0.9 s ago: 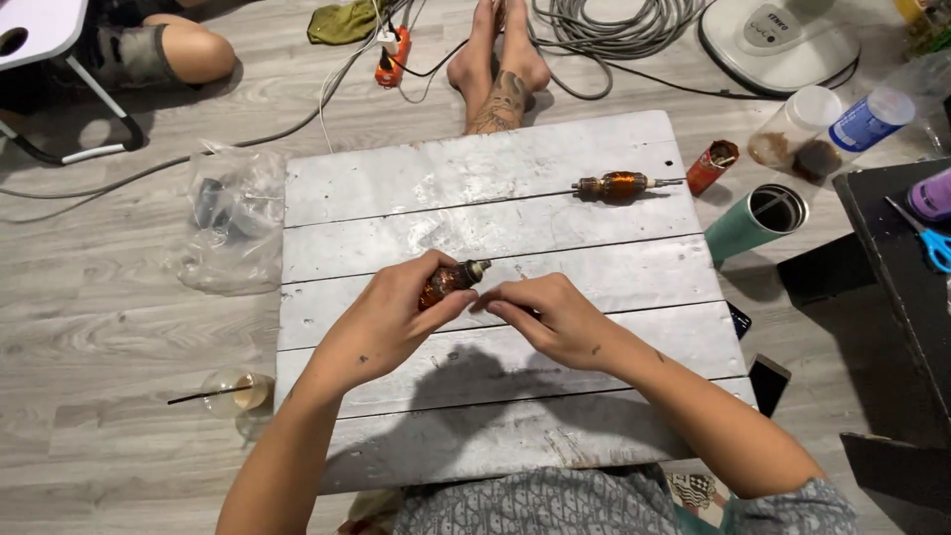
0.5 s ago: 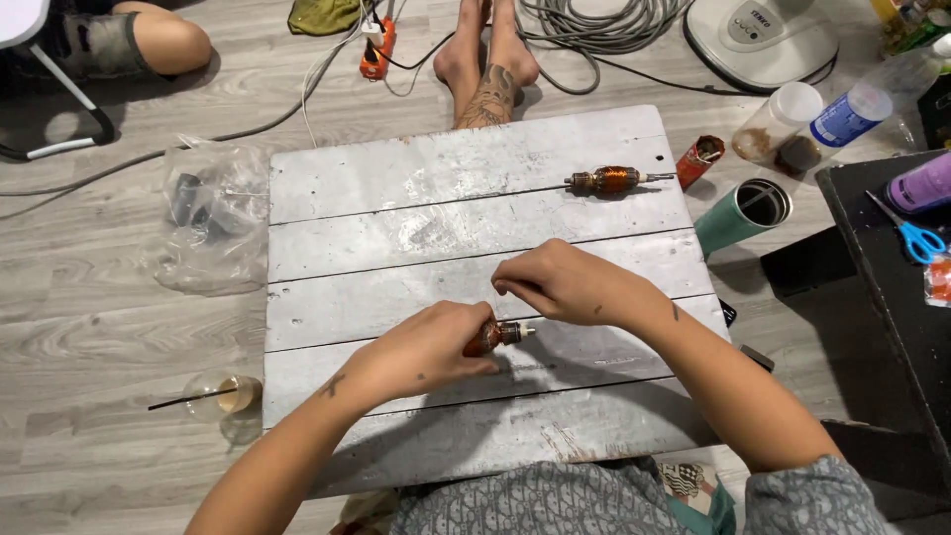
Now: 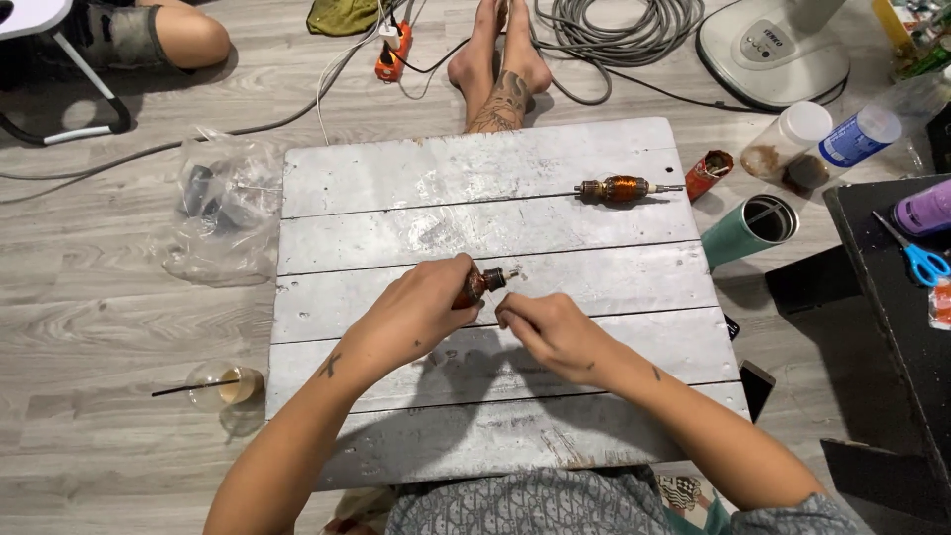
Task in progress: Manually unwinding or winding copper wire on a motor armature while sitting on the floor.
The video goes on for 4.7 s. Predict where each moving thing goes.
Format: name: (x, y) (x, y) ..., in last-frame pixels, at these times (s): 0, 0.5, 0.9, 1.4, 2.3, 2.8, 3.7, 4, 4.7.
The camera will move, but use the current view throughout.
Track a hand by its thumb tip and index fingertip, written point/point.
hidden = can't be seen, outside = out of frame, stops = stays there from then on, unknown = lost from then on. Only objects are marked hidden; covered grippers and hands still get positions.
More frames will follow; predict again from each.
copper-wound motor armature: (468, 287) (482, 312) (477, 306) (460, 276) (469, 306) (480, 323) (404, 255) (379, 241) (444, 266)
left hand: (470, 316)/(463, 292) (462, 334)/(466, 314) (474, 332)/(474, 302) (456, 300)/(455, 277) (473, 332)/(467, 312) (462, 346)/(463, 329) (434, 256)/(434, 272) (408, 229)/(410, 259) (472, 261)/(474, 282)
right hand: (509, 316)/(509, 330) (508, 304)/(503, 312) (515, 300)/(505, 308) (497, 314)/(500, 323) (509, 315)/(509, 321) (499, 327)/(501, 333) (533, 272)/(516, 267) (529, 266)/(517, 269) (507, 285)/(491, 272)

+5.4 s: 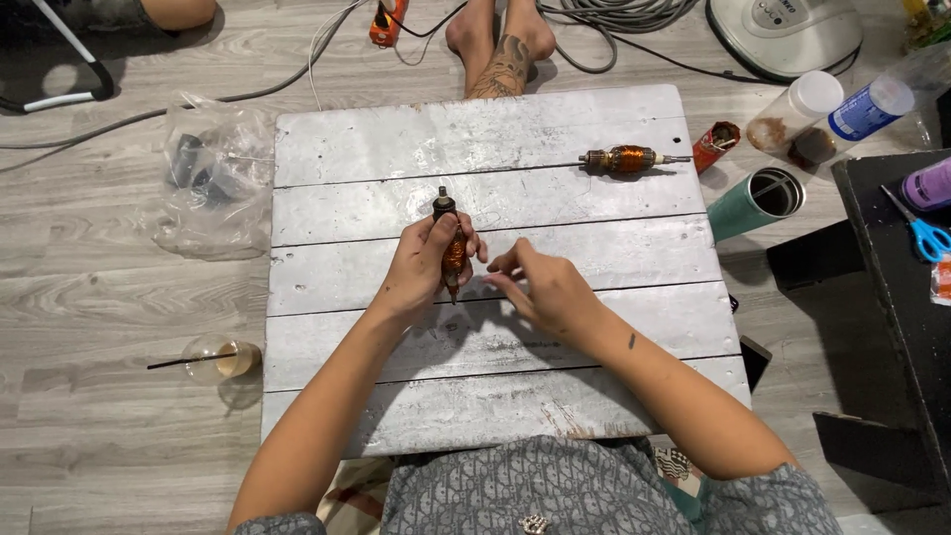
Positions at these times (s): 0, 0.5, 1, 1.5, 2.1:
right hand: (489, 275)/(507, 269) (503, 260)/(489, 247) (531, 227)/(523, 235) (548, 226)/(537, 221) (548, 252)/(530, 234)

